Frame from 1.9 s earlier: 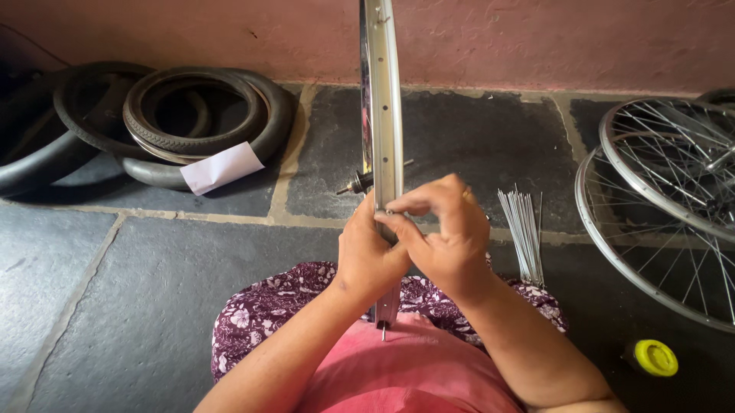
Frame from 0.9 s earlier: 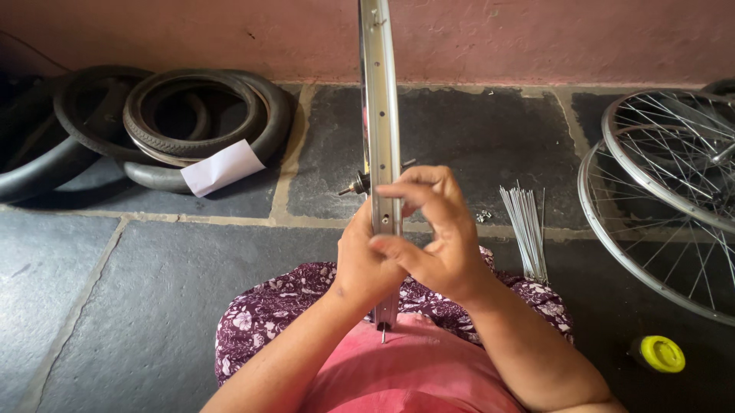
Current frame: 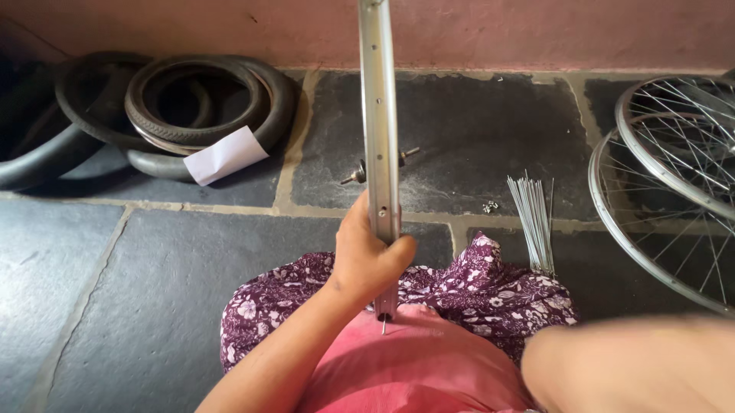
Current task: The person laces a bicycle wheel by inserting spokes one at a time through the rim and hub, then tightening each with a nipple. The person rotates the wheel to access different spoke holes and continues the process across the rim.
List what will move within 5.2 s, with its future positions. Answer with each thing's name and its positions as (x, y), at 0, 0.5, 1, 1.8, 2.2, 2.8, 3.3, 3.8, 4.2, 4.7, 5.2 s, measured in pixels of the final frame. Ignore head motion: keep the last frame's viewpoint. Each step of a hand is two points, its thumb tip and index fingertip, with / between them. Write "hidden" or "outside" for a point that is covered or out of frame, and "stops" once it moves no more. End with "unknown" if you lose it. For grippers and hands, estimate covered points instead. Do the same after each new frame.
silver bicycle wheel with black hub: (380, 164) (380, 158) (375, 158) (365, 145) (364, 154) (346, 127) (371, 106) (362, 113) (374, 95) (358, 84) (362, 87)
small metal spoke nipple: (382, 212) (376, 213) (371, 213) (366, 210) (357, 216) (318, 150) hidden hidden hidden hidden hidden
left hand: (402, 234)/(392, 211) (398, 234)/(390, 214) (392, 235)/(387, 216) (394, 227)/(384, 195) (389, 233)/(382, 204) (336, 183)/(318, 97) (328, 171)/(283, 96) (378, 138)/(374, 123) (394, 132)/(384, 126) (379, 113)/(371, 114) (373, 92)/(370, 92)

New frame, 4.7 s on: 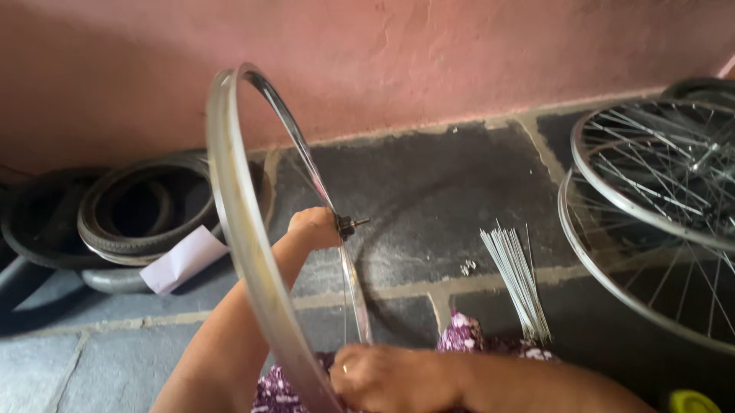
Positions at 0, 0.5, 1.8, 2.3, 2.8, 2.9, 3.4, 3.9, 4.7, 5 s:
silver bicycle wheel with black hub: (301, 233) (317, 207) (316, 197) (303, 196) (295, 216) (296, 217) (303, 231) (302, 199) (279, 220) (278, 227)
left hand: (336, 237)/(328, 238) (329, 210)/(326, 209) (326, 207)/(326, 206) (320, 201)/(319, 194) (328, 225)/(325, 217) (331, 223)/(328, 218) (327, 234)/(325, 234) (316, 204)/(315, 202) (315, 237)/(310, 232) (321, 242)/(316, 237)
right hand: outside/(337, 404) (356, 332)/(351, 332) (329, 388)/(328, 374) (334, 354)/(332, 349) (328, 322)/(321, 320) (337, 295)/(334, 277) outside/(223, 365) outside (498, 304)/(520, 289) (509, 309)/(538, 296)

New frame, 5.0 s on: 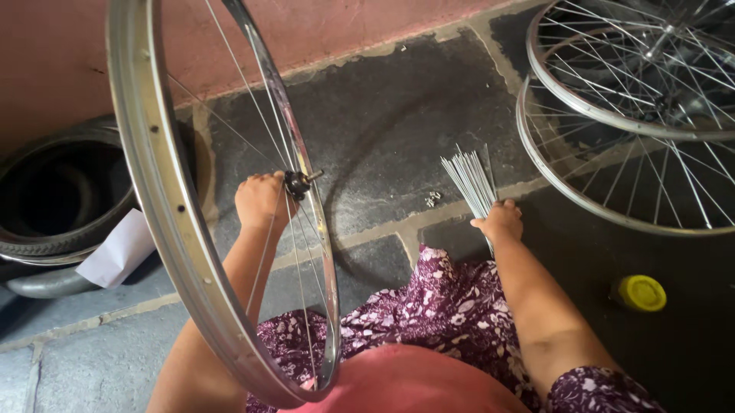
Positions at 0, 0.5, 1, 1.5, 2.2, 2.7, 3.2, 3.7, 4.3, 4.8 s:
silver bicycle wheel with black hub: (241, 187) (239, 188) (259, 193) (256, 202) (241, 220) (231, 215) (214, 221) (198, 230) (187, 222) (187, 247)
thin metal spoke: hidden (487, 194) (485, 193) (535, 136) (377, 264) hidden hidden hidden hidden (87, 356)
left hand: (288, 194)/(282, 190) (292, 190)/(285, 188) (291, 194)/(287, 188) (293, 195)/(286, 193) (287, 205)/(279, 204) (271, 210)/(264, 207) (241, 214)/(241, 212) (266, 287)/(265, 274) (196, 321)/(205, 307) (42, 412)/outside
right hand: (471, 221)/(494, 205) (500, 203)/(501, 203) (501, 207)/(503, 205) (504, 184)/(513, 173) (339, 263)/(345, 262) (300, 206)/(302, 180) (260, 213)/(250, 197) (255, 213)/(248, 200) (244, 209)/(237, 195) (250, 231)/(243, 214)

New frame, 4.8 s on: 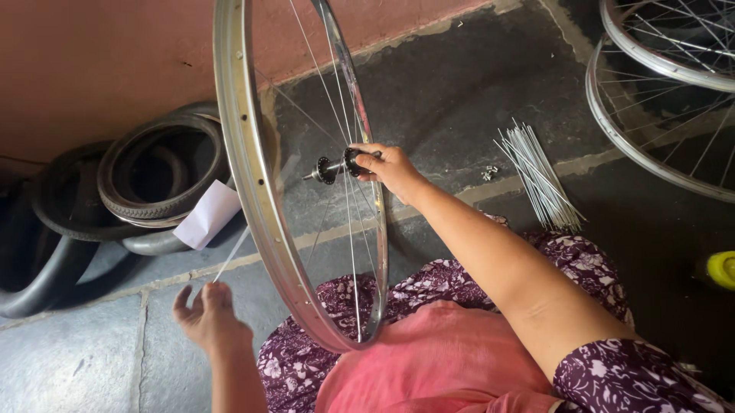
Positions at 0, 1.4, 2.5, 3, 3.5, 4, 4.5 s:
thin metal spoke: (233, 254) (273, 218) (277, 220) stops
left hand: (208, 288)/(187, 290) (211, 260)/(191, 260) (218, 258)/(198, 257) (222, 246)/(206, 243) (255, 220)/(236, 227) (252, 226)/(231, 232) (252, 227)/(238, 234)

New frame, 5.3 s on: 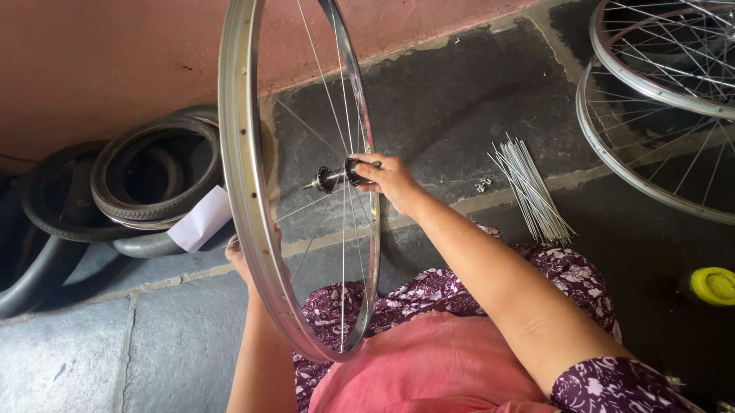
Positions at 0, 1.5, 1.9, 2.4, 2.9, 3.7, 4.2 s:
silver bicycle wheel with black hub: (307, 176) (308, 184) (306, 190) (296, 192) (309, 193) (312, 197) (304, 197)
thin metal spoke: (280, 218) (295, 201) (321, 211) (439, 196) (439, 193) (451, 190) (437, 197)
left hand: (256, 222)/(253, 223) (348, 197)/(348, 176) (350, 203)/(349, 181) (344, 204)/(342, 184) (351, 203)/(349, 184) (350, 203)/(349, 183) (343, 203)/(343, 184)
right hand: (358, 167)/(350, 157) (367, 187)/(368, 164) (380, 207)/(379, 206) (505, 190)/(505, 191) (412, 198)/(411, 197) (431, 195)/(427, 190) (446, 195)/(444, 196)

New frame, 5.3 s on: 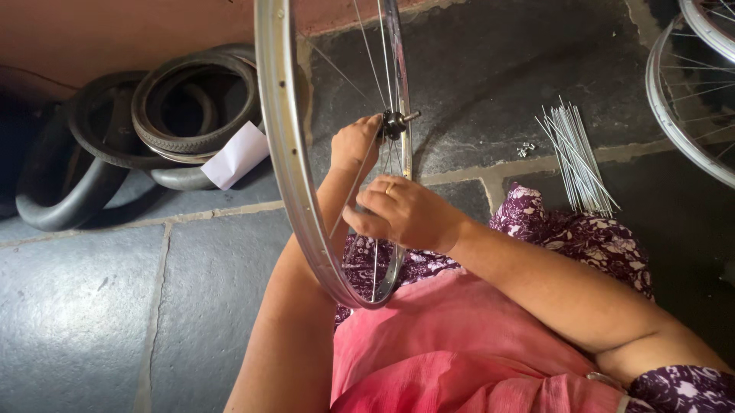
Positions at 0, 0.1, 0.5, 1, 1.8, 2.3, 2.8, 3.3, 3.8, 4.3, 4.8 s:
silver bicycle wheel with black hub: (342, 128) (341, 128) (353, 127) (350, 125) (385, 134) (418, 149) (410, 155) (399, 157) (380, 166) (346, 133) (347, 91)
thin metal spoke: (367, 178) (364, 178) (363, 169) (367, 169) (390, 174) (405, 177) (407, 185) (398, 191) (374, 213) (358, 186) (364, 142)
left hand: (383, 134)/(384, 112) (382, 134)/(383, 113) (373, 132)/(378, 117) (382, 131)/(383, 117) (387, 195)/(360, 140) (387, 246)/(404, 201) (377, 254)/(399, 208) (369, 261)/(390, 213) (358, 290)/(372, 239) (333, 267)/(328, 242) (334, 220)/(323, 210)
right hand: (366, 219)/(347, 215) (361, 215)/(342, 211) (348, 202)/(347, 190) (348, 201)/(342, 193) (371, 160)/(369, 153) (389, 191)/(380, 180) (603, 408)/(573, 376) outside (623, 368)/(583, 344) (579, 160)/(572, 151) (541, 130)/(546, 113)

